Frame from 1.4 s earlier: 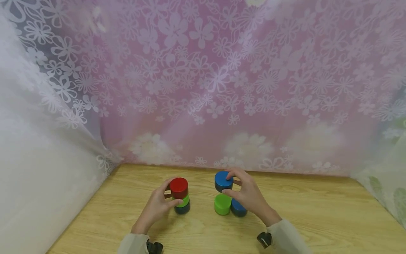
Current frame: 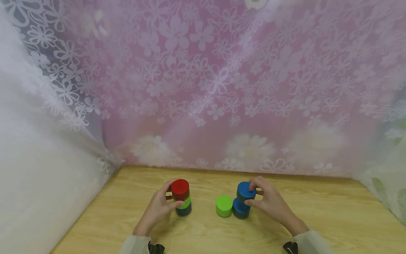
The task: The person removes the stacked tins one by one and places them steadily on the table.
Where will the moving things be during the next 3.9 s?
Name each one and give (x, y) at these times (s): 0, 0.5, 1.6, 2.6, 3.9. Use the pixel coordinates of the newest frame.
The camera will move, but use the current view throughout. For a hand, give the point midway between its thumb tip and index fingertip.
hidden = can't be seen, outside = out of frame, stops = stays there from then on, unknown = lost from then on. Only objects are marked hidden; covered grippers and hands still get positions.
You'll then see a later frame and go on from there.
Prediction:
blue round tin: (246, 192) (257, 192) (260, 208) stops
right hand: (251, 197) (262, 197) (265, 213) (257, 199) (219, 185)

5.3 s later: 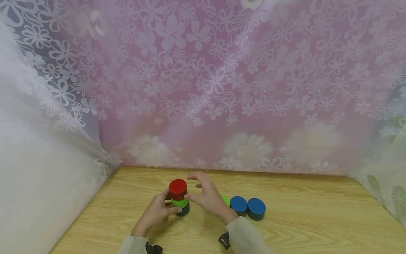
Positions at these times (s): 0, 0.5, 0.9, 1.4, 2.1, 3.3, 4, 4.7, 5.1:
red round tin: (178, 189) (178, 189) (178, 189) (178, 189) (182, 187) (198, 185) (207, 186) (216, 187) (222, 188)
right hand: (190, 186) (184, 188) (180, 190) (178, 192) (182, 190) (199, 188) (208, 189) (217, 191) (223, 192)

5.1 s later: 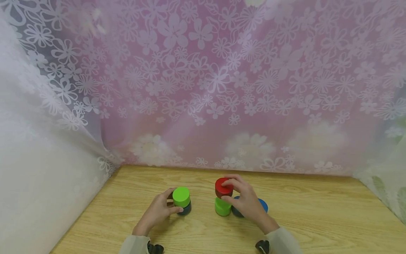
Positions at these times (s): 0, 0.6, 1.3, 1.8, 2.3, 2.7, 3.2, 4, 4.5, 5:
red round tin: (224, 188) (231, 188) (240, 189) (244, 191) (248, 191) (253, 193) (259, 194) (269, 198) (275, 200) (278, 204)
right hand: (225, 192) (232, 192) (241, 194) (244, 195) (249, 195) (255, 197) (260, 198) (271, 201) (277, 203) (280, 208)

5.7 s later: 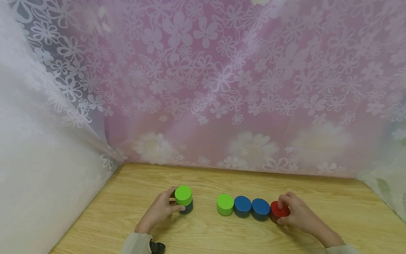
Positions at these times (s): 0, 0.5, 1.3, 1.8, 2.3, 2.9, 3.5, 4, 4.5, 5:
green round tin: (184, 195) (184, 195) (184, 195) (184, 195) (184, 195) (184, 196) (184, 197) (186, 195) (194, 193) (207, 190)
right hand: (282, 215) (277, 206) (235, 187) (212, 189) (197, 192) (190, 195) (186, 197) (188, 196) (196, 195) (208, 192)

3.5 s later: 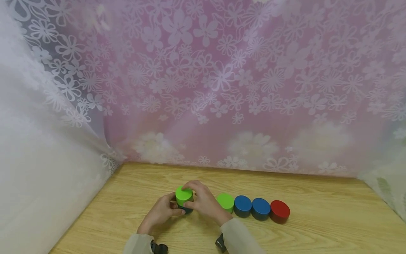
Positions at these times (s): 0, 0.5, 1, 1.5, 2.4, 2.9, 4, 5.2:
green round tin: (184, 196) (186, 195) (194, 192) (208, 189) (224, 188) (231, 190) (244, 191) (257, 192)
right hand: (187, 196) (188, 196) (197, 194) (209, 191) (226, 190) (233, 192) (246, 193) (258, 195)

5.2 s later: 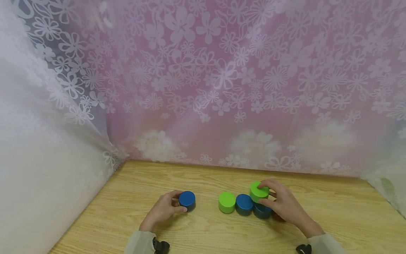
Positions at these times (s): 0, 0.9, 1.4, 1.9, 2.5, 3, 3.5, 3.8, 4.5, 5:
green round tin: (259, 191) (269, 192) (274, 193) (279, 195) (286, 195) (293, 197) (299, 200) (302, 204) (301, 213) (301, 214)
right hand: (260, 194) (270, 196) (275, 196) (279, 197) (287, 198) (293, 199) (301, 198) (304, 202) (301, 210) (303, 201)

